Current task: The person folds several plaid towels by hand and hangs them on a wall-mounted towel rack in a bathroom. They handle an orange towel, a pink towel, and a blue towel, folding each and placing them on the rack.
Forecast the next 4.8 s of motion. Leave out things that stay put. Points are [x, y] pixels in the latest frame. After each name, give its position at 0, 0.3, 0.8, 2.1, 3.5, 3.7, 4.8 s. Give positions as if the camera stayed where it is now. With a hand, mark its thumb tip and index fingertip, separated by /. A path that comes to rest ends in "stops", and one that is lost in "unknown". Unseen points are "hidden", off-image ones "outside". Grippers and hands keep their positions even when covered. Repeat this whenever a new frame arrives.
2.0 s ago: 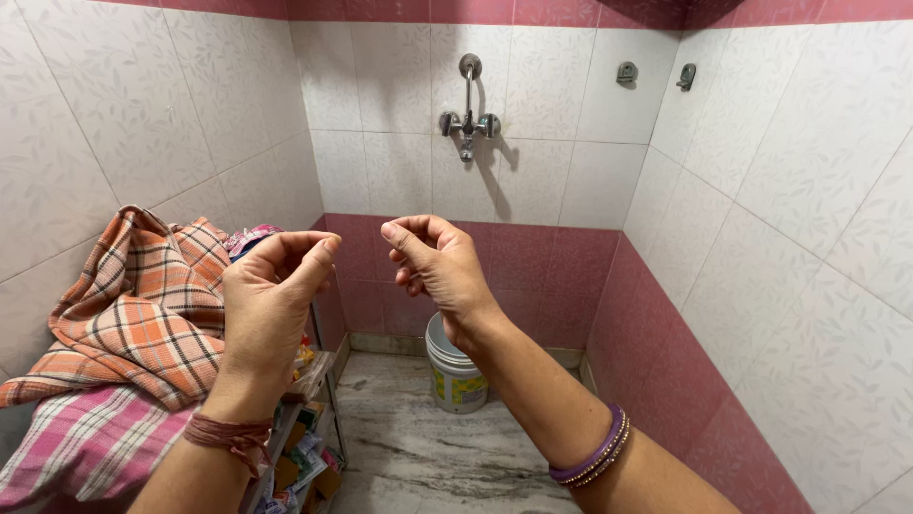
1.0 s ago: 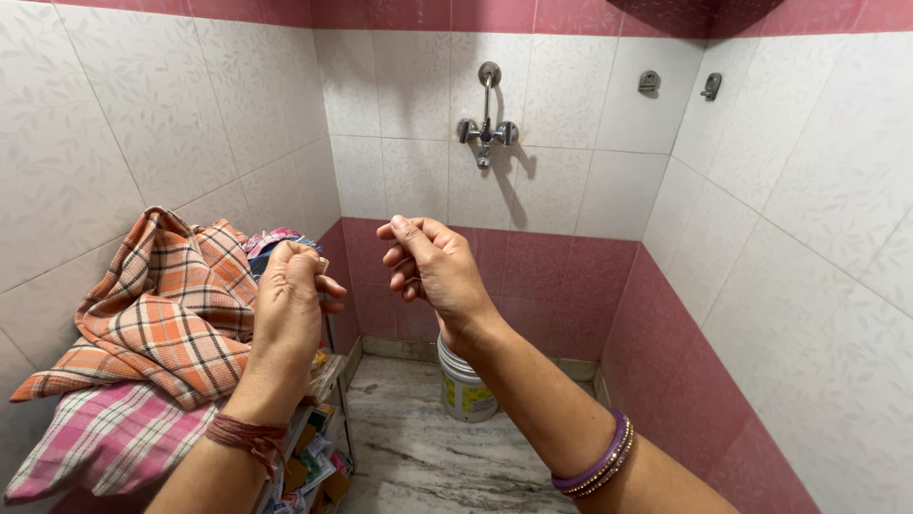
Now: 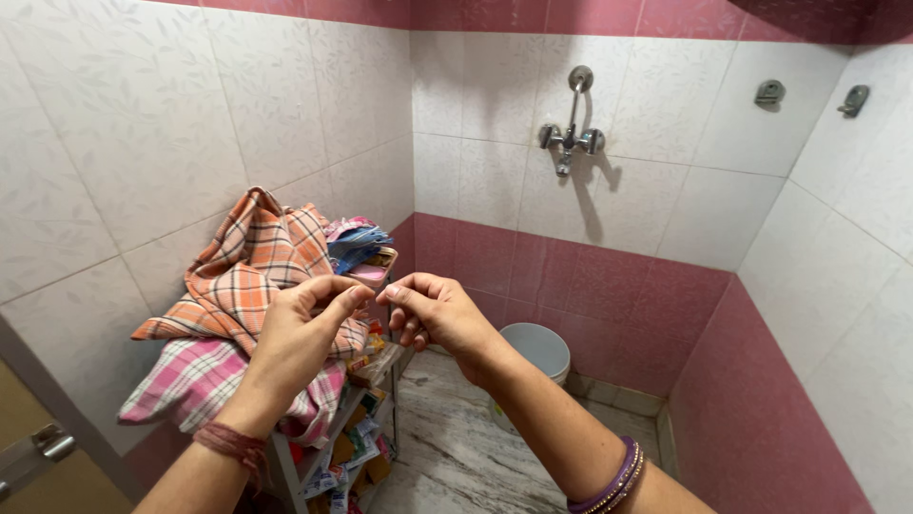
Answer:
orange plaid towel: [257, 274] [257, 274] [257, 274] [276, 290] [261, 248] [252, 227] [372, 232]
left hand: [358, 292]/[371, 293] [282, 296]/[305, 294] [228, 267]/[229, 275] [233, 301]/[186, 306] [213, 186]/[215, 190] [203, 159]/[208, 161] [342, 186]/[335, 160]
right hand: [392, 287]/[382, 304] [353, 286]/[347, 303] [295, 278]/[291, 290] [313, 281]/[318, 293] [282, 303]/[322, 249] [272, 293]/[319, 223] [451, 171]/[416, 159]

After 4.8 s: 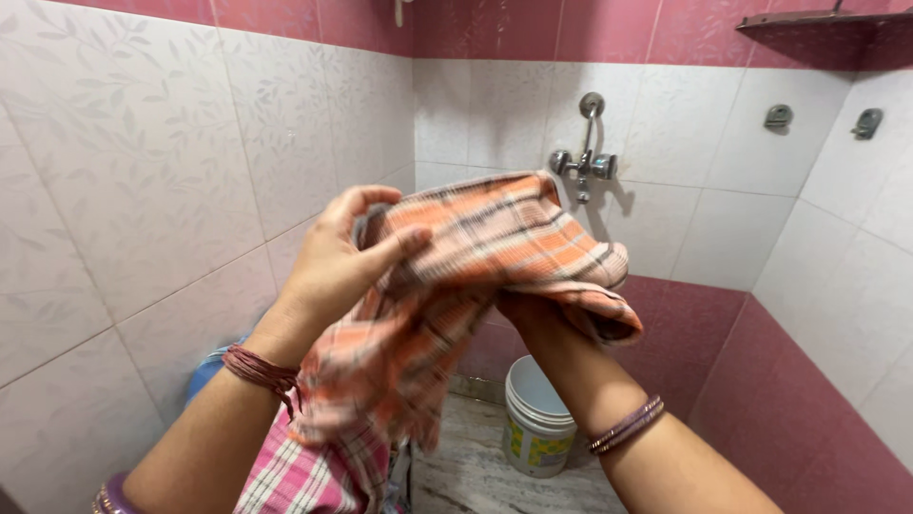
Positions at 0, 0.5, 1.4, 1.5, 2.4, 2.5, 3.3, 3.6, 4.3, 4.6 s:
orange plaid towel: [449, 286] [537, 362] [543, 374] [565, 373] [516, 406] [513, 400] [569, 442] [554, 424] [556, 446] [582, 445]
left hand: [426, 235]/[399, 201] [568, 340]/[526, 282] [526, 250]/[528, 258] [547, 262]/[541, 265] [437, 218]/[438, 200] [416, 227]/[410, 192] [544, 320]/[533, 309] [533, 283]/[523, 284] [537, 330]/[545, 296] [577, 320]/[564, 282]
right hand: [544, 210]/[496, 197] [591, 271]/[554, 261] [672, 313]/[666, 298] [656, 315]/[655, 301] [578, 379]/[567, 371] [582, 365]/[569, 361] [572, 324]/[551, 315] [602, 348]/[593, 335] [565, 358]/[557, 324] [574, 326]/[561, 328]

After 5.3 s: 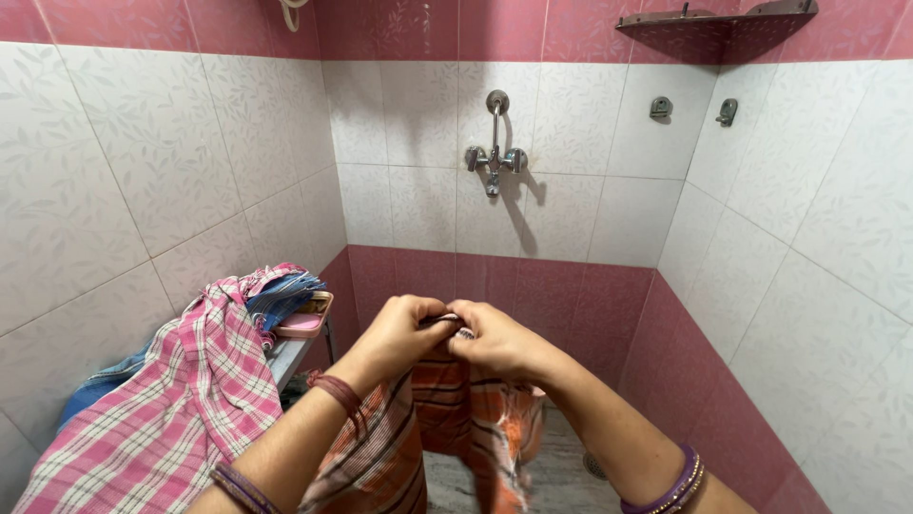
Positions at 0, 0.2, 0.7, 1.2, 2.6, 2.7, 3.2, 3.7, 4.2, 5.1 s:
orange plaid towel: [435, 428] [435, 419] [473, 382] [438, 429] [418, 388] [412, 392] [364, 401] [365, 398] [436, 386] [451, 401]
left hand: [449, 324]/[450, 321] [449, 312]/[453, 304] [346, 331]/[344, 354] [428, 312]/[421, 318] [348, 230]/[356, 225] [353, 220]/[361, 216] [320, 212]/[336, 209] [292, 222]/[308, 218] [269, 270]/[289, 262] [402, 295]/[400, 286]
right hand: [452, 342]/[437, 323] [463, 311]/[457, 319] [556, 268]/[545, 269] [462, 330]/[449, 329] [543, 343]/[535, 339] [526, 356]/[516, 350] [430, 440]/[436, 418] [461, 403]/[456, 388] [531, 299]/[531, 308] [505, 325]/[505, 306]

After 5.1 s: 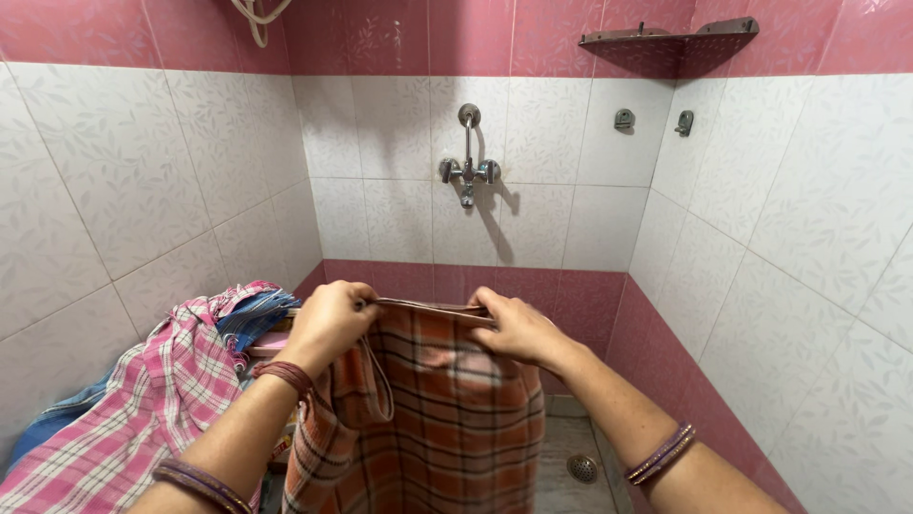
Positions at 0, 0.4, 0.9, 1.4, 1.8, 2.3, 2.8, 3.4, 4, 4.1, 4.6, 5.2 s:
orange plaid towel: [428, 414] [403, 386] [394, 405] [396, 406] [373, 411] [420, 423] [420, 423] [444, 433] [405, 454] [394, 450] [387, 453] [444, 445]
left hand: [376, 308]/[375, 299] [353, 312]/[352, 306] [328, 316]/[328, 307] [320, 318]/[319, 311] [311, 315]/[310, 307] [345, 342]/[343, 345] [384, 299]/[393, 289] [446, 333]/[437, 326] [382, 340]/[401, 337] [373, 337]/[392, 335] [307, 364]/[319, 352] [365, 412]/[432, 357]
right hand: [481, 335]/[480, 316] [493, 320]/[492, 299] [498, 302]/[504, 296] [492, 348]/[503, 340] [483, 358]/[509, 345] [499, 326]/[494, 316] [491, 340]/[485, 334] [458, 323]/[448, 324] [465, 398]/[440, 404] [465, 428]/[443, 434] [465, 404]/[472, 387] [502, 361]/[510, 350]

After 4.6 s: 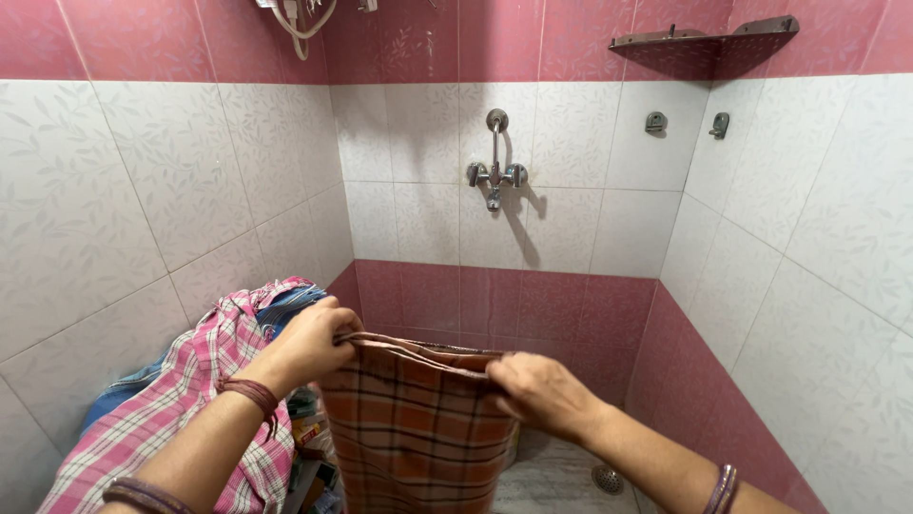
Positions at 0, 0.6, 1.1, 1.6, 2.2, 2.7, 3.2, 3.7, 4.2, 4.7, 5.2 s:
orange plaid towel: [417, 428] [470, 425] [457, 420] [451, 414] [419, 386] [425, 375] [505, 345] [563, 245] [595, 187] [729, 133] outside
left hand: [345, 344]/[356, 333] [398, 389]/[461, 341] [407, 368]/[439, 338] [454, 300]/[435, 295] [410, 289]/[471, 258] [439, 243]/[459, 230] [480, 245]/[483, 231] [575, 248]/[568, 176] [561, 167]/[588, 96] [656, 140]/[647, 72] [724, 75]/[720, 2]
right hand: [490, 388]/[497, 373] [527, 350]/[535, 340] [521, 348]/[529, 338] [444, 355]/[444, 338] [458, 439]/[460, 354] [477, 465]/[441, 411] [534, 324]/[515, 305] [602, 184]/[573, 186] [597, 167]/[594, 176] [680, 107]/[700, 87] [757, 29]/[768, 11]

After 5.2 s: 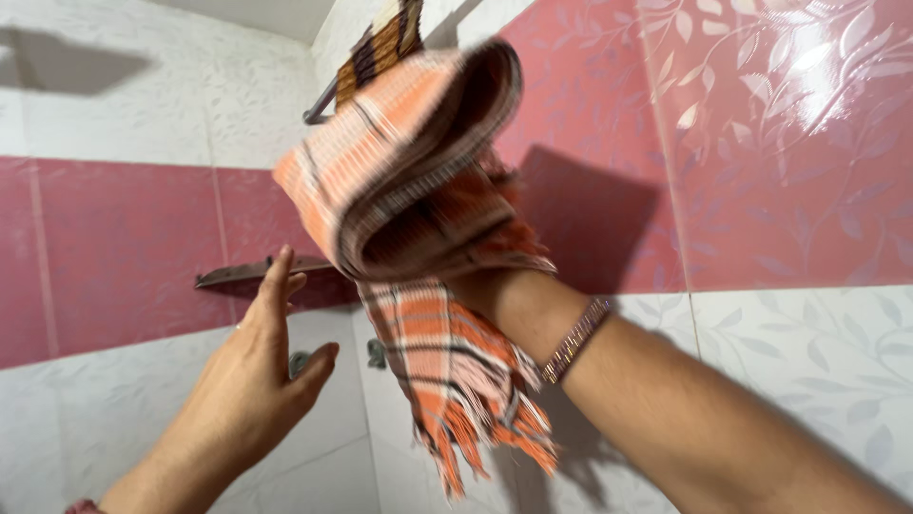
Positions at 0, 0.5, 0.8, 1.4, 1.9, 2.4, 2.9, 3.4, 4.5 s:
orange plaid towel: [421, 228] [393, 74] [432, 33] outside [426, 38] [435, 40] [445, 16] [421, 19] outside
left hand: [336, 352]/[279, 247] [382, 261]/[344, 171] [376, 236]/[340, 135] [388, 162]/[346, 67] [357, 139]/[329, 103] [408, 105]/outside [373, 107]/[407, 17] [344, 75]/[348, 8] [433, 172]/[436, 74]
right hand: [359, 269]/[364, 244] [390, 55]/[399, 22] outside outside outside outside outside outside [427, 40]/[438, 64]

